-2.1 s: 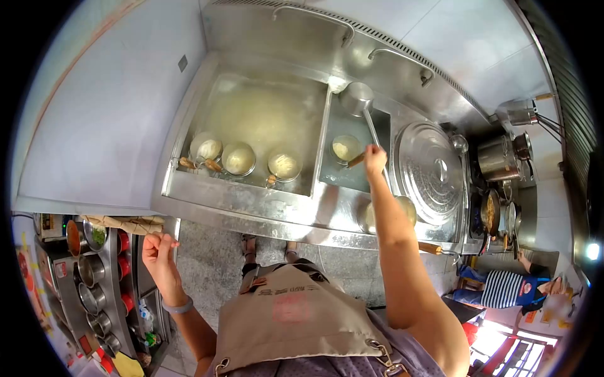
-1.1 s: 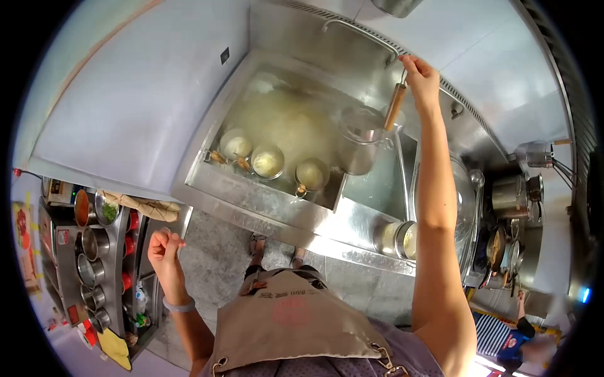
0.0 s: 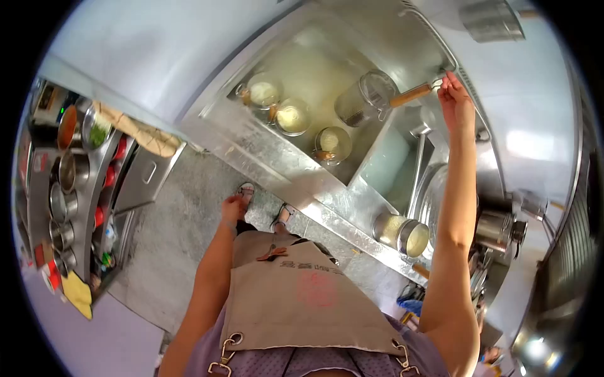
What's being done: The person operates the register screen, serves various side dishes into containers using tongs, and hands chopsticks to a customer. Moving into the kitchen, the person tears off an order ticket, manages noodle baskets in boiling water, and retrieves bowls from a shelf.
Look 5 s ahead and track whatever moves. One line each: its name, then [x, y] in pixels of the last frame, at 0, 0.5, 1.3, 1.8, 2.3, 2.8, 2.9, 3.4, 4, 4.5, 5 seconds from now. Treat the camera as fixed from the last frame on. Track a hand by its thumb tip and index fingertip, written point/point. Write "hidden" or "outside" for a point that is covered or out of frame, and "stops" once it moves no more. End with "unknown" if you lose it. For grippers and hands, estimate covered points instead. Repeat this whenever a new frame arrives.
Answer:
metal noodle basket with wooden handle: [366, 98] [394, 165] [373, 210] [379, 214] stops
long-handled steel water ladle: [421, 143] [421, 143] [421, 143] [431, 154] [419, 177] [432, 181] [439, 180] [445, 142] [426, 177] [424, 183] [432, 193]
curved steel swivel faucet: [478, 107] [478, 107] [478, 107] [478, 107] [478, 107] [476, 120] [476, 126] [479, 140] [477, 143] [483, 152] [485, 159]
left hand: [242, 196]/[243, 194] [315, 221]/[327, 212] [387, 257]/[396, 248] [393, 259]/[410, 249] [444, 100]/[444, 92] [458, 103]/[458, 101] [463, 112]/[462, 112] [472, 141]/[466, 143] [469, 147]/[466, 146] [477, 162]/[478, 159] [480, 178]/[479, 172]
right hand: [449, 84]/[445, 72] [472, 190]/[475, 176] [432, 235]/[433, 231] [423, 214]/[427, 208] [416, 210]/[417, 215] [434, 213]/[430, 218] [442, 218]/[437, 224] [449, 212]/[456, 202] [424, 217]/[424, 215] [429, 206]/[430, 210] [441, 225]/[438, 228]

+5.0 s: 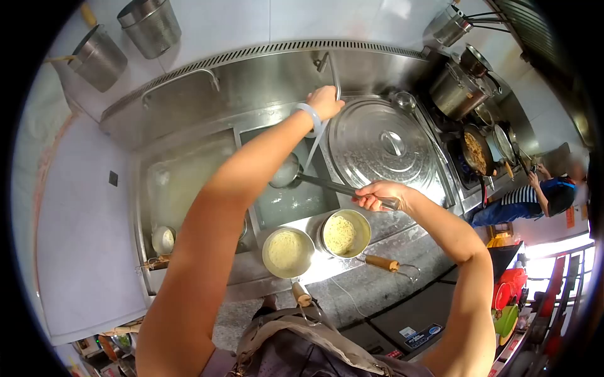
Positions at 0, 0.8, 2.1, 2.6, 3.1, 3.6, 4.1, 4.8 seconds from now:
long-handled steel water ladle: [311, 180] [210, 176] hidden hidden hidden hidden hidden hidden
curved steel swivel faucet: [334, 73] [329, 86] [329, 86] [329, 86] [329, 86] [329, 86] hidden hidden
left hand: [340, 99]/[333, 96] [198, 65]/[206, 51] unknown
right hand: [358, 190]/[358, 197] [329, 189]/[316, 168] [281, 267]/[285, 256] unknown

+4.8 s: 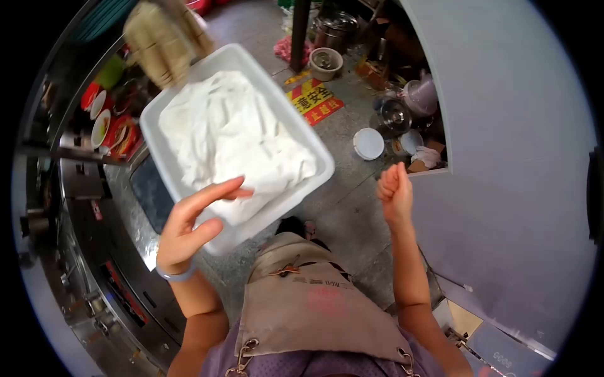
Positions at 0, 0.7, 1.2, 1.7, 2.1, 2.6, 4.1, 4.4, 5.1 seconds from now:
left hand: [220, 225]/[237, 175] [323, 32]/[311, 14] outside unknown
right hand: [398, 162]/[390, 181] outside/[281, 21] outside unknown

